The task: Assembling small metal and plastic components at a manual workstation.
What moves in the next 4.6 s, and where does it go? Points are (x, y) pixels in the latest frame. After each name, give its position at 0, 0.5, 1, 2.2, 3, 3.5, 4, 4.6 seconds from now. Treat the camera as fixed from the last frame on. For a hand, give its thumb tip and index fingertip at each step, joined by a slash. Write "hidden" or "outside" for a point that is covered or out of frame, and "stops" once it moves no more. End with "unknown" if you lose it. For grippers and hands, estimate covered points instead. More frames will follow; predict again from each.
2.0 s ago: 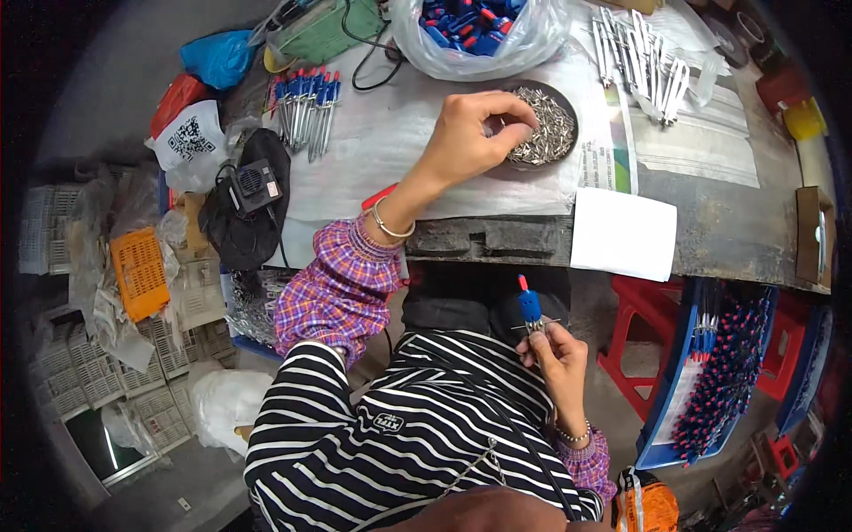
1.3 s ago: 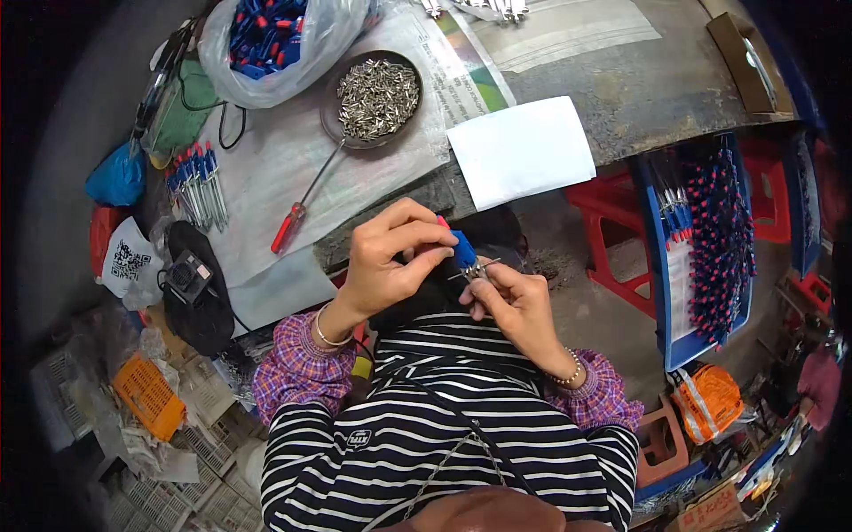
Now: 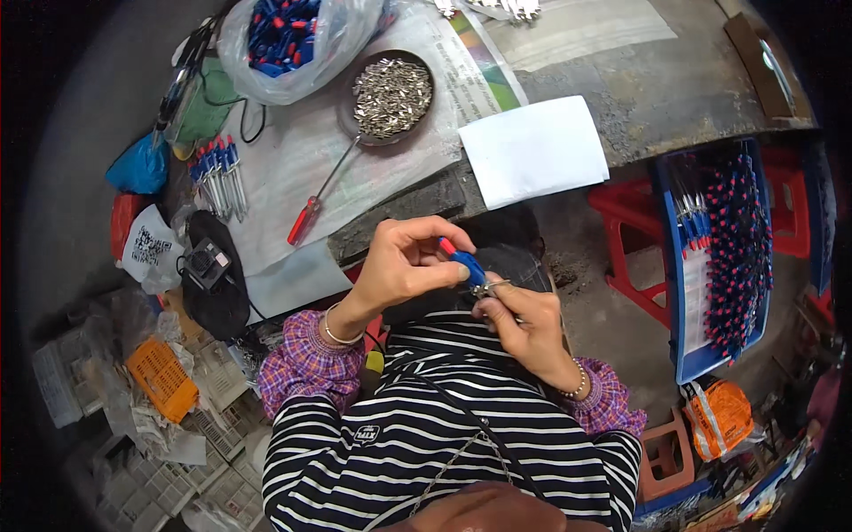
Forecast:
assembled metal compass with blue and red head: (481, 285) (494, 271) (494, 265) (493, 268) (489, 274) (485, 284) (480, 283) (545, 214)
left hand: (458, 270)/(466, 244) (381, 114)/(380, 99) (369, 109)/(370, 101) (461, 254)/(463, 246) (464, 265)/(472, 238) (464, 271)/(472, 238) (459, 270)/(468, 237) (306, 218)/(309, 191)
right hand: (486, 301)/(479, 281) (499, 287)/(488, 268) (499, 283)/(486, 264) (496, 283)/(483, 269) (492, 291)/(480, 271) (489, 301)/(479, 279) (486, 300)/(472, 292) (548, 228)/(533, 233)

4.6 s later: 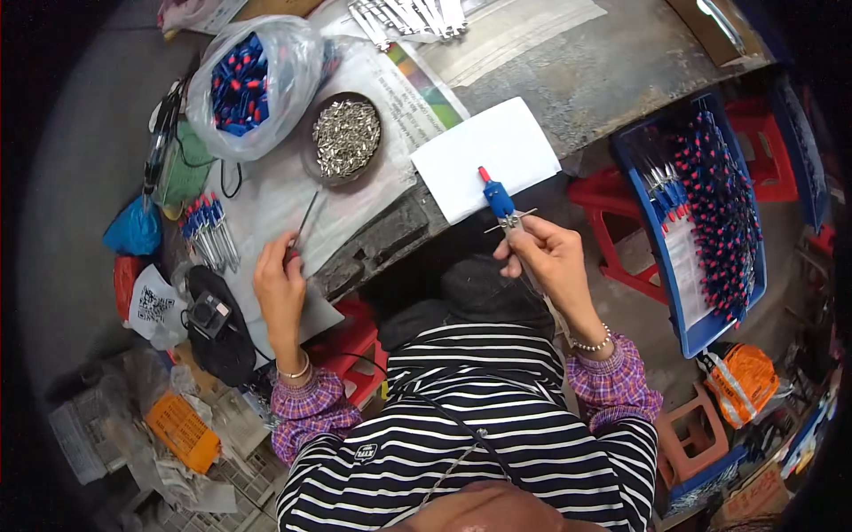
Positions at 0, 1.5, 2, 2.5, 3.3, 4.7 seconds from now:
assembled metal compass with blue and red head: (509, 218) (453, 262) (405, 275) (200, 214) hidden hidden
red-handled screwdriver: (298, 231) (316, 234) (313, 244) stops
left hand: (291, 262)/(289, 236) (309, 241)/(304, 223) (385, 273)/(371, 225) (196, 211)/(191, 194) (286, 227)/(288, 208) (357, 272)/(362, 258)
right hand: (513, 231)/(501, 239) (458, 278)/(448, 248) (416, 306)/(414, 243) (439, 308)/(422, 263) outside outside

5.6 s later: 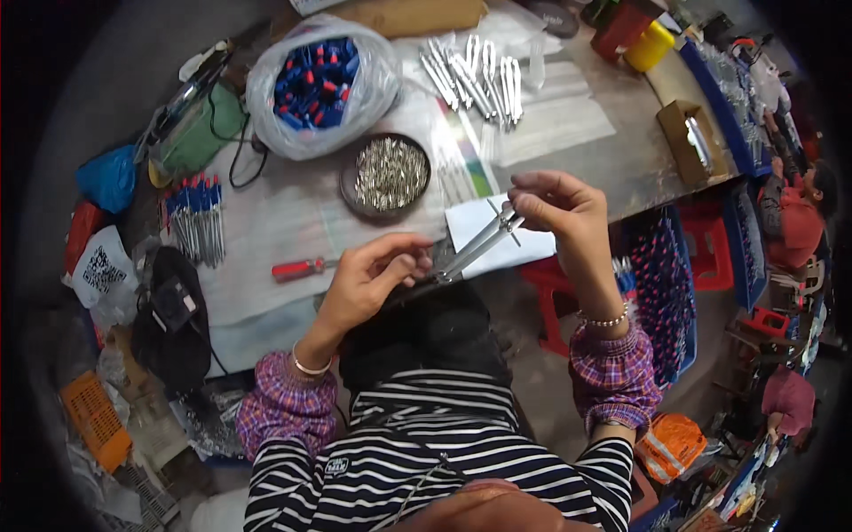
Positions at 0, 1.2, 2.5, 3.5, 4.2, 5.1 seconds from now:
silver metal compass body: (482, 241) (493, 293) (457, 339) (455, 322) stops
left hand: (410, 256)/(426, 246) (439, 331)/(456, 324) (447, 338)/(458, 317) (452, 314)/(446, 310) (448, 317)/(448, 304) (456, 319)/(449, 315)
right hand: (520, 197)/(517, 178) (489, 297)/(483, 295) (467, 339)/(447, 356) (454, 346)/(442, 329) (452, 343)/(441, 324) (452, 342)/(439, 340)

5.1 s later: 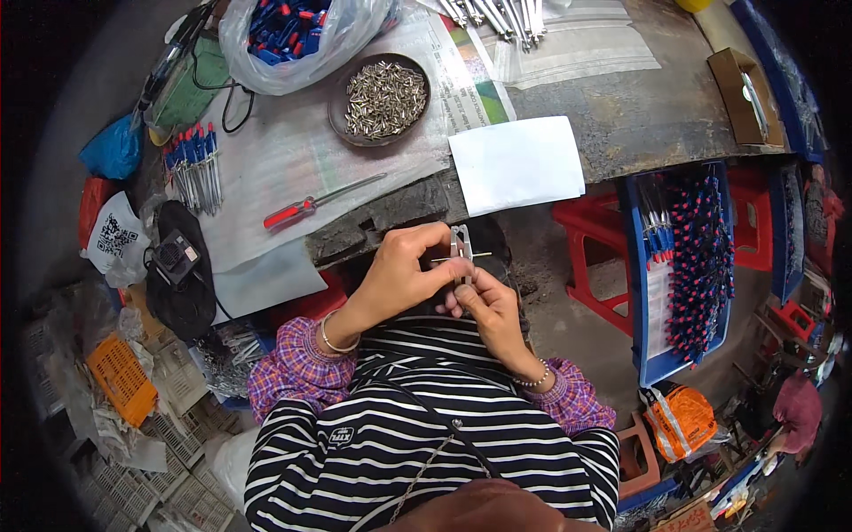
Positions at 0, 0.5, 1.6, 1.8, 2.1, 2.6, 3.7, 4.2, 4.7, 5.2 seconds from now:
red-handled screwdriver: (318, 201) (318, 201) (318, 201) (318, 201) (324, 200) (245, 208) (341, 196) (332, 200) stops
silver metal compass body: (462, 259) (458, 260) (471, 266) (472, 274) (526, 223) (515, 212) (537, 218) (336, 82) (382, 72) (384, 57)
left hand: (462, 262)/(456, 256) (457, 263)/(452, 255) (457, 258)/(470, 232) (453, 271)/(471, 247) (308, 214)/(315, 189) (303, 229)/(306, 215) (313, 209)/(321, 184) (261, 89)/(268, 70) (274, 91)/(282, 72) (341, 46)/(350, 18)
right hand: (459, 287)/(445, 283) (460, 285)/(447, 284) (473, 285)/(462, 275) (468, 288)/(454, 286) (528, 238)/(532, 238) (523, 233)/(530, 233) (544, 232)/(546, 233) (383, 87)/(375, 77) (412, 78)/(416, 76) (425, 66)/(414, 60)

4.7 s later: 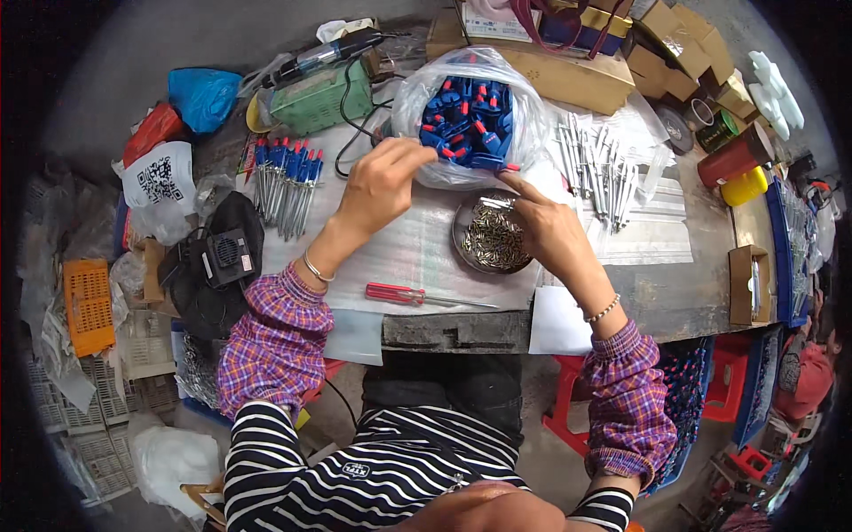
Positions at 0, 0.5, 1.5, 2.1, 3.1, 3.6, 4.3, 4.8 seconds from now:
silver metal compass body: (503, 203) (513, 194) (496, 386) (476, 393) (476, 395) (469, 398) (475, 392) (486, 390)
blue plastic compass head with red tip: hidden (507, 161) (473, 341) (463, 364) (476, 371) (474, 372) (478, 366) (490, 353)
left hand: (413, 170)/(431, 159) (491, 169)/(512, 151) (471, 344)/(483, 340) (457, 352)/(472, 343) (473, 354)/(484, 353) (468, 351)/(482, 352) (472, 353)/(483, 353) (483, 337)/(495, 334)
right hand: (524, 221)/(528, 221) (540, 218)/(535, 210) (492, 396)/(483, 402) (475, 404)/(463, 408) (474, 407)/(460, 413) (468, 410)/(454, 414) (472, 404)/(456, 409) (485, 398)/(471, 405)

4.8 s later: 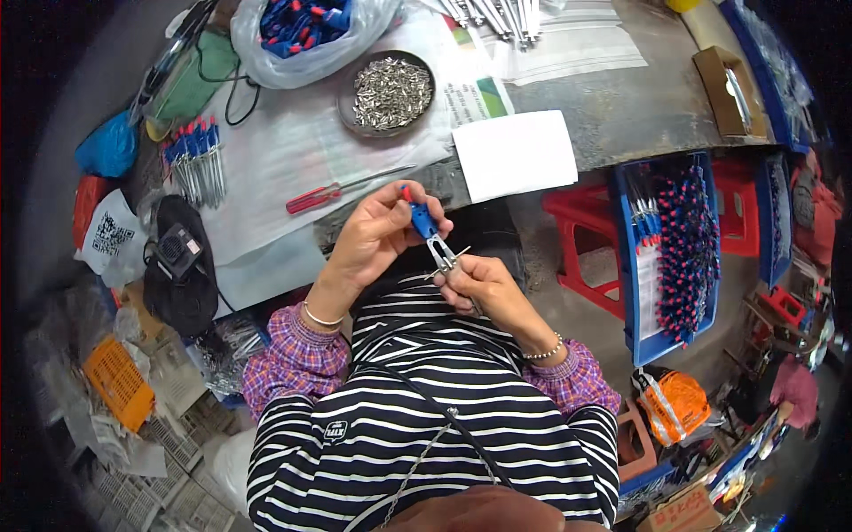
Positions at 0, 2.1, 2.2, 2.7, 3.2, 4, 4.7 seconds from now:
silver metal compass body: (446, 262) (436, 288) (436, 287) (433, 288) (433, 286) (432, 288) (442, 280)
blue plastic compass head with red tip: (422, 219) (416, 278) (416, 278) (412, 276) (413, 274) (411, 274) (424, 264)
left hand: (404, 204)/(421, 198) (410, 291)/(418, 269) (410, 291)/(418, 269) (407, 289)/(412, 268) (408, 286)/(412, 265) (405, 288)/(411, 266) (408, 111)/(410, 82)
right hand: (447, 271)/(437, 283) (433, 291)/(433, 308) (434, 290)/(432, 309) (433, 293)/(429, 309) (433, 291)/(428, 307) (432, 293)/(428, 309) (441, 286)/(433, 295)

